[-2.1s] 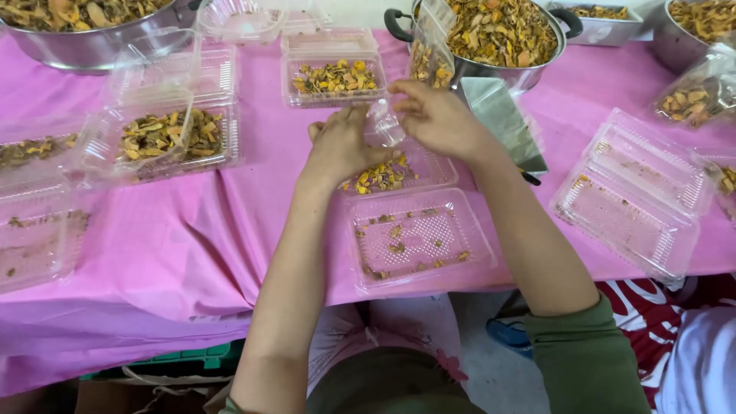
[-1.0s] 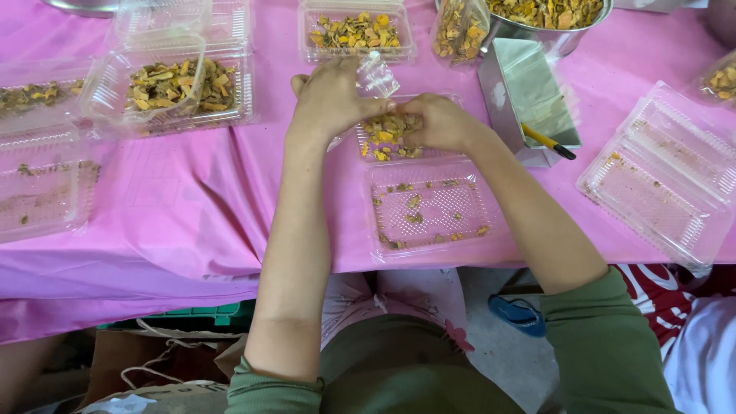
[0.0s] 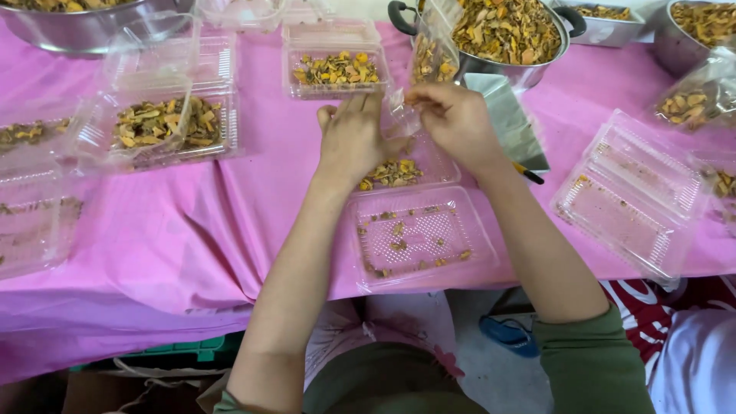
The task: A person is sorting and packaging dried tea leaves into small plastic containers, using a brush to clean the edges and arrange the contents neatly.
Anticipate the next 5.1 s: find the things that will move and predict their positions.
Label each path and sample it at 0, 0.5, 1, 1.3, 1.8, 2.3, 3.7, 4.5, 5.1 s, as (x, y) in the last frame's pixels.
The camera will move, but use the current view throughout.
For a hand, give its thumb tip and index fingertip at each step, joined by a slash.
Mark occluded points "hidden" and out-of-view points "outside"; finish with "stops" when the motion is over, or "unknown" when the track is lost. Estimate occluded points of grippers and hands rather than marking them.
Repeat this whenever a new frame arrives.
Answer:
small clear plastic bag: (397, 117) (359, 89) (377, 131) (393, 123) (389, 106) (352, 94) (329, 82) (354, 106) (374, 124)
bunch of dried yellow-brown tea pieces: (389, 174) (375, 166) (412, 128) (411, 116) (385, 174) (366, 167) (370, 169) (369, 135) (387, 105)
left hand: (410, 144)/(381, 97) (382, 101)/(363, 69) (389, 158)/(360, 137) (398, 158)/(380, 103) (408, 135)/(372, 88) (360, 114)/(340, 84) (345, 81)/(340, 67) (370, 130)/(334, 86) (389, 154)/(361, 103)
right hand: (417, 114)/(402, 100) (398, 182)/(385, 153) (414, 133)/(407, 120) (409, 126)/(398, 101) (418, 96)/(387, 73) (384, 171)/(362, 153) (421, 97)/(400, 92) (374, 151)/(366, 142) (385, 117)/(386, 99)

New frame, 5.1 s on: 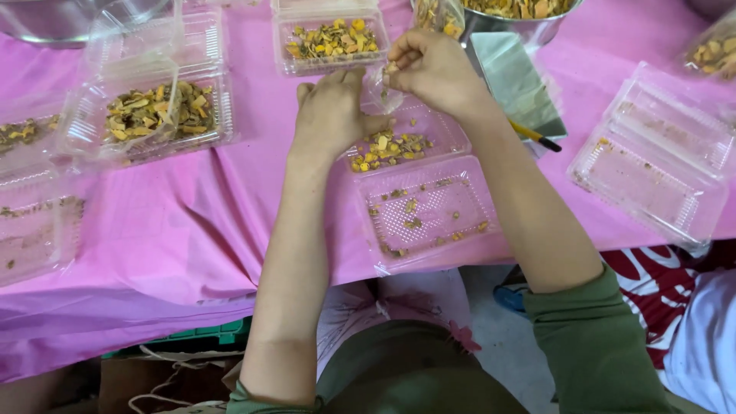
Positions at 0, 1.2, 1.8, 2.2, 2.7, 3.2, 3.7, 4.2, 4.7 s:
small clear plastic bag: (377, 94) (374, 112) (379, 94) (378, 91) (375, 82) (338, 71) (365, 76) (386, 119) (390, 112)
bunch of dried yellow-brown tea pieces: (390, 71) (407, 82) (401, 76) (389, 85) (368, 94) (344, 97) (359, 88) (375, 105) (389, 120)
left hand: (395, 127)/(362, 72) (384, 141)/(351, 116) (398, 124)/(363, 70) (398, 118)/(362, 70) (391, 113)/(356, 56) (352, 51)/(324, 26) (384, 102)/(357, 50) (394, 150)/(373, 99) (416, 132)/(374, 99)
right hand: (388, 86)/(389, 65) (395, 93)/(403, 79) (409, 79)/(392, 61) (391, 62)/(389, 48) (409, 69)/(384, 68) (420, 96)/(404, 87) (406, 168)/(394, 143) (417, 105)/(403, 88) (409, 94)/(396, 84)

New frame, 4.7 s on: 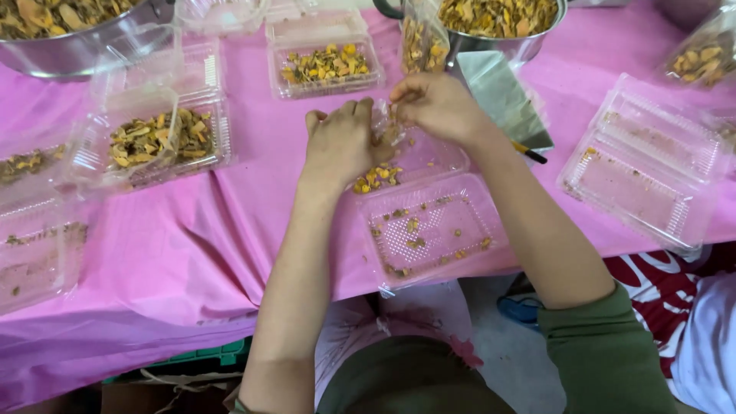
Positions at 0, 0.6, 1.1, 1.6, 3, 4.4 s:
small clear plastic bag: (383, 131) (341, 99) (343, 107) (345, 112) (352, 112) (330, 114)
bunch of dried yellow-brown tea pieces: (381, 140) (341, 113) (341, 114) (343, 116) (354, 123) (322, 117)
left hand: (408, 150)/(367, 119) (364, 108)/(338, 87) (364, 123)/(332, 80) (367, 125)/(333, 83) (368, 119)/(359, 80) (352, 128)/(317, 80)
right hand: (400, 114)/(388, 106) (380, 176)/(368, 141) (378, 172)/(367, 163) (362, 191)/(355, 164) (394, 101)/(385, 85) (376, 177)/(354, 170)

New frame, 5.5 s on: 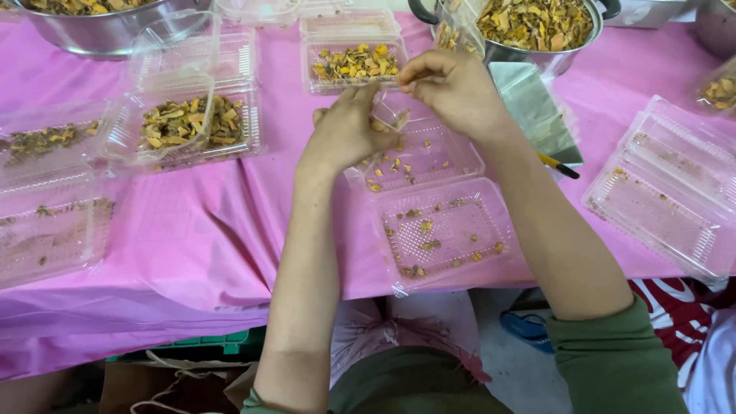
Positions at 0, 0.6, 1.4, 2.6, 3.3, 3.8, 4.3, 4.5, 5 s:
small clear plastic bag: (383, 124) (361, 115) (352, 115) (348, 133) (364, 88) (380, 83) (472, 47) (516, 30) outside
bunch of dried yellow-brown tea pieces: (379, 129) (358, 125) (348, 129) (341, 156) (361, 101) hidden hidden hidden hidden
left hand: (402, 143)/(382, 84) (389, 115)/(356, 66) (382, 122)/(343, 72) (378, 139)/(349, 89) (387, 114)/(351, 63) (410, 100)/(362, 36) (375, 58)/(319, 9) (379, 64)/(331, 18) (366, 64)/(324, 21)
right hand: (404, 88)/(396, 81) (373, 192)/(368, 153) (383, 171)/(357, 147) (383, 154)/(377, 145) (383, 94)/(374, 69) (375, 88)/(372, 81) unknown

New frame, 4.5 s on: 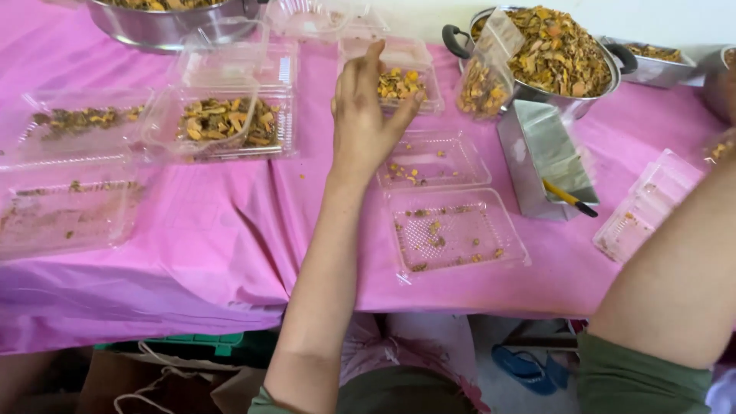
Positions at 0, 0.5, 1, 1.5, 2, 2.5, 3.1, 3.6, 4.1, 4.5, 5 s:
small clear plastic bag: (550, 73) (680, 41) (549, 58) (448, 114) (446, 114) (402, 97) (378, 118) (381, 117) (384, 117) (412, 121) (389, 115)
bunch of dried yellow-brown tea pieces: hidden hidden (539, 67) (449, 132) (442, 130) (394, 113) hidden hidden hidden (402, 130) (383, 126)
left hand: (421, 90)/(381, 44) (407, 88)/(374, 45) (407, 93)/(382, 50) (478, 157)/(426, 73) (468, 150)/(442, 83) (418, 112)/(383, 63) (391, 138)/(356, 98) (392, 136)/(358, 98) (393, 141)/(363, 99) (420, 142)/(394, 92) (404, 131)/(367, 89)
right hand: (654, 18)/(638, 35) (630, 26)/(675, 51) (563, 44)/(567, 71) (456, 117)/(459, 124) (475, 107)/(463, 117) (452, 125)/(446, 121) (414, 163)/(398, 163) (409, 200)/(382, 187) (417, 168)/(406, 173) (438, 105)/(422, 101) (423, 181)/(414, 165)

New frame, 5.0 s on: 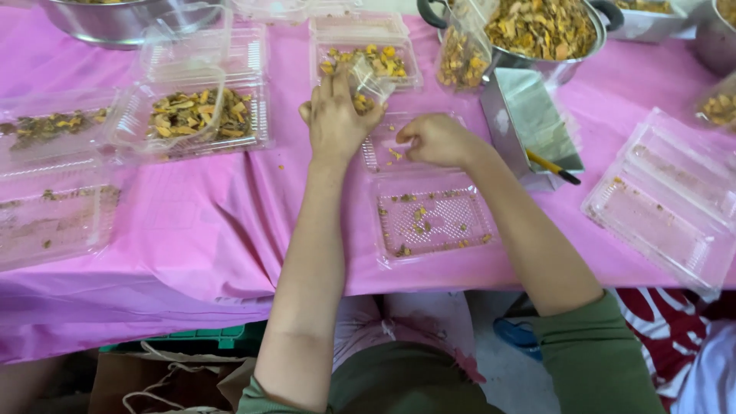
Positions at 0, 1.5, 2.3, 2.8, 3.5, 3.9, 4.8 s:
small clear plastic bag: (368, 90) (387, 98) (385, 99) (384, 98) stops
bunch of dried yellow-brown tea pieces: (362, 102) (377, 110) stops
left hand: (384, 106)/(343, 64) (398, 120)/(364, 72) (395, 126)/(367, 76) (398, 128)/(363, 80) (393, 123)/(364, 77) stops
right hand: (408, 156)/(398, 141) (427, 127)/(424, 134) (424, 68)/(410, 64) (421, 156)/(428, 149) (443, 115)/(425, 106) (430, 143)/(434, 153) (392, 157)/(401, 166)

